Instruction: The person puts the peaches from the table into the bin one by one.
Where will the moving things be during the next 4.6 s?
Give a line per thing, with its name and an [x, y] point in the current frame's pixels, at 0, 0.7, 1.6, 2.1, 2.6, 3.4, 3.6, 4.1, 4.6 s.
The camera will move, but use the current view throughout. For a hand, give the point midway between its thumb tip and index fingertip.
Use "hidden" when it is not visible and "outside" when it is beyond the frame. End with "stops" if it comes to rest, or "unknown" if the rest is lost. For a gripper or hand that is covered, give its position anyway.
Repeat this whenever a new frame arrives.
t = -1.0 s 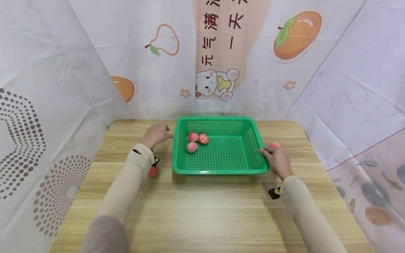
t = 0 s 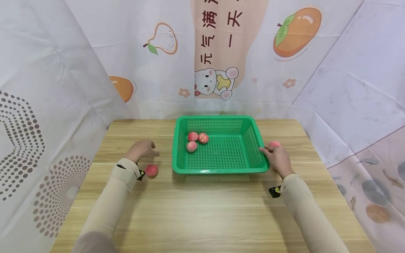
pink-red peach: [152, 171] [152, 171] [153, 171] [153, 171] [153, 171] [153, 166] [152, 162] [151, 154] [152, 144]
left hand: [158, 152] [153, 168] [155, 171] [155, 171] [154, 172] [154, 165] [153, 162] [154, 153] [153, 143]

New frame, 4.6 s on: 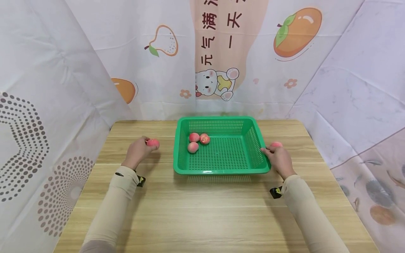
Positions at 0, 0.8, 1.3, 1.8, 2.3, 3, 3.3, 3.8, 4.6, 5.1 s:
pink-red peach: [153, 145] [160, 132] [166, 127] [175, 122] [184, 123] [195, 124] [199, 125] [202, 131] [204, 149] [203, 149]
left hand: [155, 144] [162, 130] [169, 125] [179, 121] [188, 122] [199, 123] [203, 125] [207, 130] [207, 150] [205, 149]

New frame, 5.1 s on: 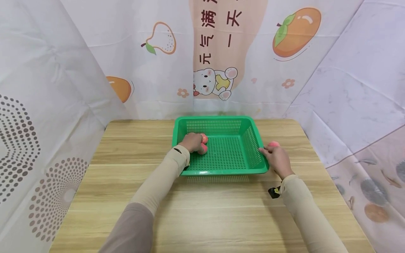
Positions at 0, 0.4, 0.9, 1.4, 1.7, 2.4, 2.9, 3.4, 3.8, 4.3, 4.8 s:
left hand: [203, 149] [204, 148] [205, 144] [205, 137] [203, 133] [194, 129] [186, 129] [181, 129] [177, 133] [178, 138] [178, 141]

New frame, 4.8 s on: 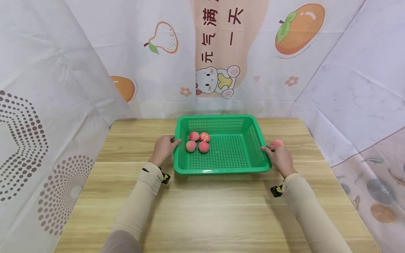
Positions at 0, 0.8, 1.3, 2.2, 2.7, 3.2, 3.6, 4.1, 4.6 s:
right hand: [269, 147] [269, 147] [269, 147] [284, 145] [286, 153] [289, 162] [289, 165] [289, 167] [288, 169]

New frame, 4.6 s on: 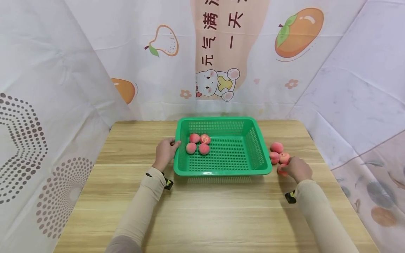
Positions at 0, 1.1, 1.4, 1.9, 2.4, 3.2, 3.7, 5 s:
pink-red peach: [283, 170] [283, 170] [283, 170] [284, 170] [288, 165] [288, 151] [285, 142] [266, 125]
right hand: [288, 171] [289, 172] [288, 168] [289, 167] [295, 163] [293, 148] [291, 138] [271, 123]

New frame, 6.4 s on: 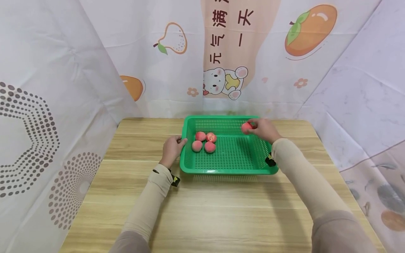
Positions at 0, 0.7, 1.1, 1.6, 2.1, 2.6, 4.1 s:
pink-red peach: [247, 129] [237, 131] [232, 133] [226, 135] stops
right hand: [251, 127] [240, 130] [234, 133] [228, 134] [226, 136] [227, 137] [237, 129]

